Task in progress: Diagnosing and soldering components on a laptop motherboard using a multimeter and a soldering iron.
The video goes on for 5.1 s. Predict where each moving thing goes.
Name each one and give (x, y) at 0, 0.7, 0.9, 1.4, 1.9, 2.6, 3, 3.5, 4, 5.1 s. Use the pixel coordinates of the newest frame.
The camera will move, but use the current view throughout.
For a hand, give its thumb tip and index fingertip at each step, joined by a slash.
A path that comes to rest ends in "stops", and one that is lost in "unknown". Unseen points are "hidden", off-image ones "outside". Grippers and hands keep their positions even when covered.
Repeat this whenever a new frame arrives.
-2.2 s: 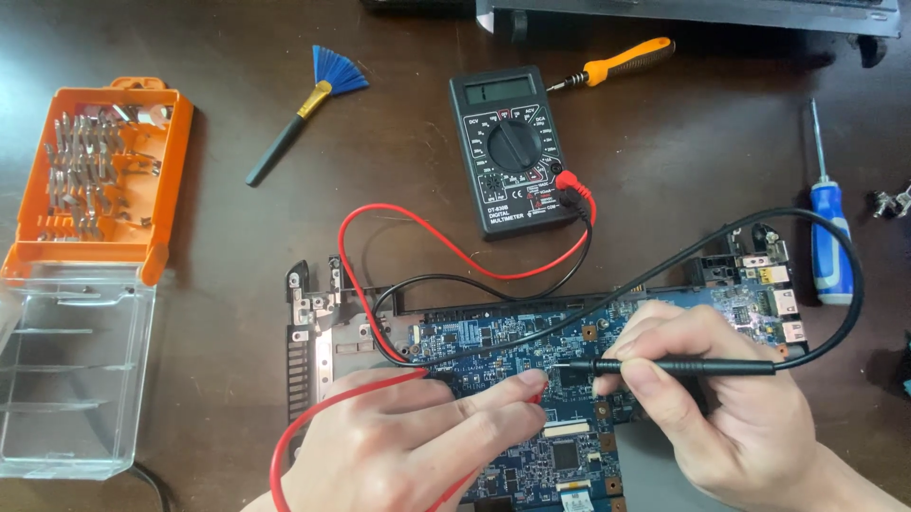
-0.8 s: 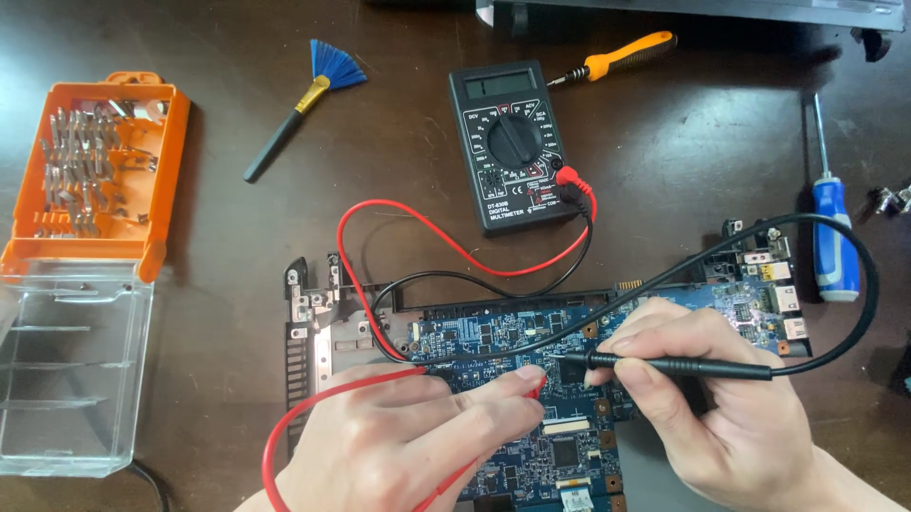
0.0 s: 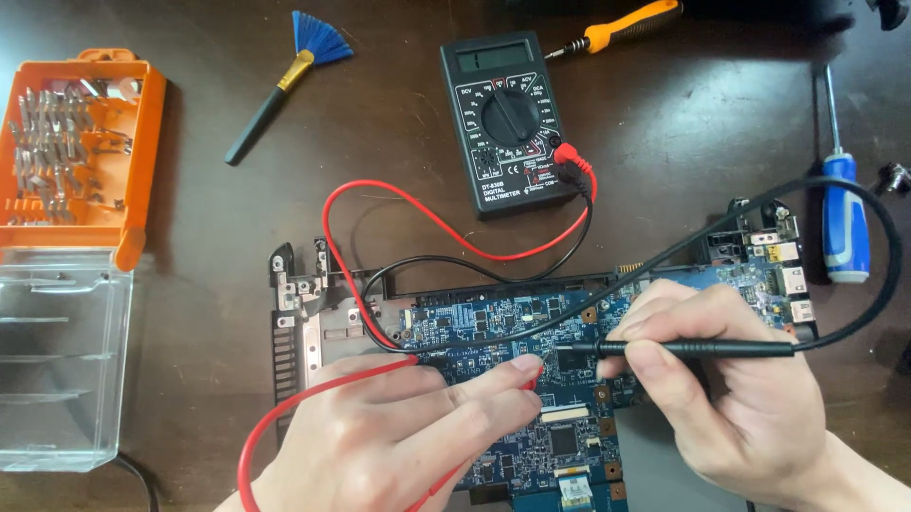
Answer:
red multimeter probe: (481, 442) (483, 445) (477, 447) (482, 450) (482, 448) (477, 450) (472, 440) (484, 417) (490, 424) (480, 436)
left hand: (488, 428)/(516, 404) (491, 434)/(511, 416) (490, 436)/(514, 416) (490, 440)/(516, 420) (496, 440)/(512, 418) (483, 426)/(512, 415) (479, 428)/(509, 403) (489, 416)/(510, 390) (491, 419)/(515, 395) (503, 412)/(512, 412)
right hand: (636, 357)/(641, 339) (632, 365)/(639, 352) (629, 362)/(633, 351) (625, 366)/(632, 352) (626, 367)/(631, 348) (652, 346)/(654, 334) (651, 344)/(657, 329) (641, 351)/(647, 337) (638, 370)/(642, 347) (626, 373)/(635, 365)

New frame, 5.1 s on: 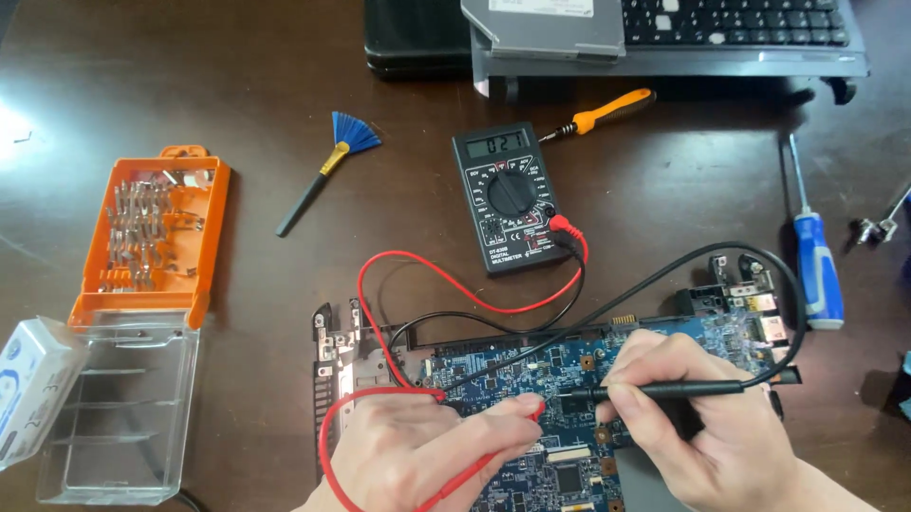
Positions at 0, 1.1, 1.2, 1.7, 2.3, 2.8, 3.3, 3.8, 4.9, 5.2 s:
black multimeter probe: (663, 390) (661, 386) (668, 382) (662, 378) (664, 384) (660, 384) (659, 383) (659, 388) (655, 374) (653, 374)
left hand: (508, 436)/(514, 435) (506, 431)/(517, 421) (499, 437)/(515, 421) (494, 444)/(515, 417) (494, 435)/(514, 409) (493, 439)/(518, 411) stops
right hand: (619, 401)/(626, 393) (616, 392)/(625, 385) (622, 390)/(632, 380) (612, 386)/(623, 373) (613, 390)/(618, 368) (609, 392)/(621, 373) (611, 391)/(616, 368) (610, 394)/(615, 375) (607, 387)/(615, 370) (609, 385)/(616, 367)

